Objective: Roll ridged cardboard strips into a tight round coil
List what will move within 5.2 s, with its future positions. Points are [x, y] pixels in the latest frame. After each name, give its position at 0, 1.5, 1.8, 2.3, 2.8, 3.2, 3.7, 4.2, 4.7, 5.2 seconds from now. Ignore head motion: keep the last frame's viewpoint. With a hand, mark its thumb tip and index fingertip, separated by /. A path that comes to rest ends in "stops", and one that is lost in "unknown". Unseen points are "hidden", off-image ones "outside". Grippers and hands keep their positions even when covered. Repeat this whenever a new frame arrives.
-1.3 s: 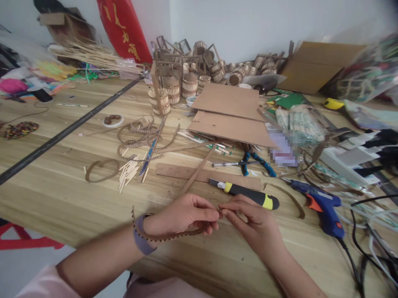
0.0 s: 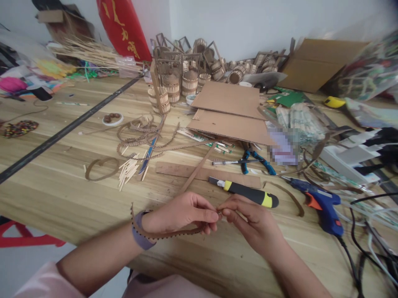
ridged brown cardboard strip: [174, 234] [174, 234] [172, 235] [174, 234] [176, 236] [177, 245] [175, 237] stops
left hand: [223, 217]/[216, 227] [222, 217]/[216, 222] [224, 215]/[216, 221] [223, 213]/[208, 213] [223, 213]/[211, 218] [226, 221]/[215, 223] [223, 219]/[216, 227] [221, 215]/[217, 223] stops
right hand: [223, 208]/[216, 214] [216, 215]/[225, 223] [217, 213]/[215, 213] [216, 213]/[218, 221] [214, 220]/[223, 228] [211, 227]/[225, 232] [217, 216]/[217, 221] [221, 208]/[212, 212] [222, 209]/[214, 213] [219, 211]/[214, 216]

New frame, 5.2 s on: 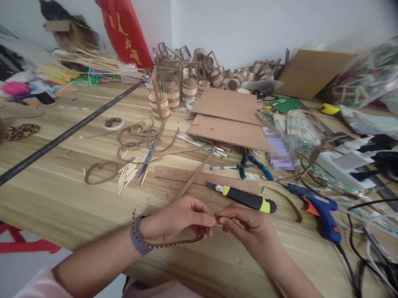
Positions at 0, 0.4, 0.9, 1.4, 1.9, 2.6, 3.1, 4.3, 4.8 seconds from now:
ridged brown cardboard strip: [174, 243] [175, 244] [174, 248] [174, 242] [175, 242] [175, 243] [173, 247] [171, 253] [169, 254]
left hand: [217, 221]/[213, 228] [218, 225]/[212, 230] [220, 229]/[213, 235] [218, 222]/[212, 230] [217, 221]/[212, 228] [217, 223]/[212, 227] [221, 217]/[211, 216] [222, 235]/[209, 223] [224, 235]/[211, 226]
right hand: [217, 217]/[212, 221] [214, 220]/[218, 228] [211, 226]/[221, 233] [216, 218]/[213, 224] [215, 220]/[212, 220] [216, 220]/[216, 220] [208, 226]/[214, 224] [212, 228]/[215, 235] [210, 230]/[217, 236]

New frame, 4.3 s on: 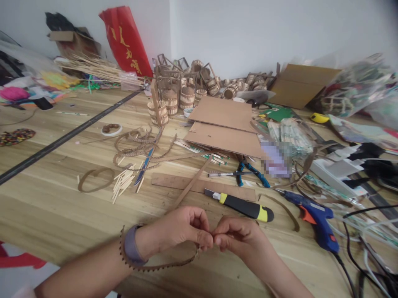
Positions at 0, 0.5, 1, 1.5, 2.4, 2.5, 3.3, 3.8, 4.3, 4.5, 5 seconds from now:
ridged brown cardboard strip: [165, 267] [163, 268] [166, 259] [180, 227] [178, 221] [178, 221] [182, 221] [180, 220] [181, 218] [181, 218] [184, 222]
left hand: [219, 246]/[206, 233] [220, 246]/[208, 236] [218, 236]/[214, 234] [221, 241]/[228, 233] [214, 231]/[220, 226] [215, 232]/[222, 227] [216, 232]/[219, 232] [212, 228]/[217, 229] [210, 228]/[218, 227] [211, 229]/[219, 229] [216, 237]/[221, 236]
right hand: [208, 239]/[212, 246] [206, 241]/[214, 247] [213, 243]/[224, 245] [218, 235]/[221, 240] [215, 224]/[218, 234] [215, 226]/[220, 236] [215, 230]/[216, 238] [214, 224]/[214, 236] [214, 224]/[215, 236] [214, 227]/[218, 238] [215, 236]/[219, 240]

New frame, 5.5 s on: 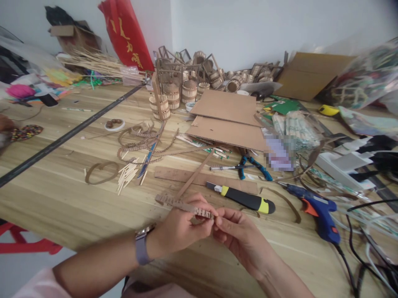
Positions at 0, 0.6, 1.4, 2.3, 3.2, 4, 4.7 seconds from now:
ridged brown cardboard strip: [185, 207] [186, 214] [189, 206] [194, 203] [188, 205] stops
left hand: [211, 218]/[217, 220] [218, 222]/[225, 212] [219, 221]/[228, 219] [218, 222]/[224, 227] [214, 216]/[218, 215] [219, 221]/[227, 215] [216, 218]/[223, 217]
right hand: [215, 218]/[210, 221] [220, 211]/[221, 221] [217, 217]/[220, 224] [218, 226]/[224, 230] [217, 214]/[209, 213] [218, 217]/[219, 225] [217, 219]/[208, 214]

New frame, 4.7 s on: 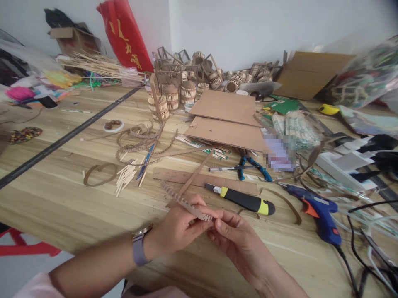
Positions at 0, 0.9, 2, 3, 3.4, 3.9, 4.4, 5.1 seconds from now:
ridged brown cardboard strip: [186, 205] [184, 205] [183, 206] [175, 227] [176, 213] [178, 211] [176, 219] [176, 226]
left hand: [214, 220]/[222, 219] [216, 222]/[226, 218] [213, 220]/[221, 218] [216, 230]/[223, 223] [214, 229]/[219, 223] [210, 220]/[222, 214] [212, 223]/[225, 211] [218, 235]/[221, 229]
right hand: [215, 221]/[206, 216] [216, 219]/[219, 226] [214, 217]/[205, 213] [215, 227]/[221, 229] [219, 227]/[212, 224] [214, 219]/[208, 217] [214, 219]/[214, 224] [215, 232]/[213, 230]

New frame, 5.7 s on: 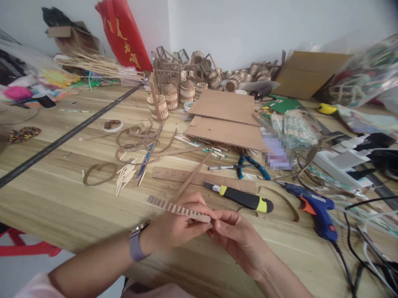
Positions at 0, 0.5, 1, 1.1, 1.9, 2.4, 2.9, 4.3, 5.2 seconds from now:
left hand: [214, 225]/[219, 220] [213, 223]/[222, 214] [218, 233]/[219, 227] [217, 231]/[219, 224] [214, 225]/[222, 215] [214, 226]/[218, 222] [213, 223]/[221, 216] stops
right hand: [213, 224]/[206, 220] [212, 220]/[211, 222] [215, 230]/[210, 227] [216, 228]/[207, 224] [212, 220]/[212, 224] [212, 226]/[211, 224] [212, 220]/[211, 224] [211, 223]/[215, 226] [211, 221]/[209, 224]

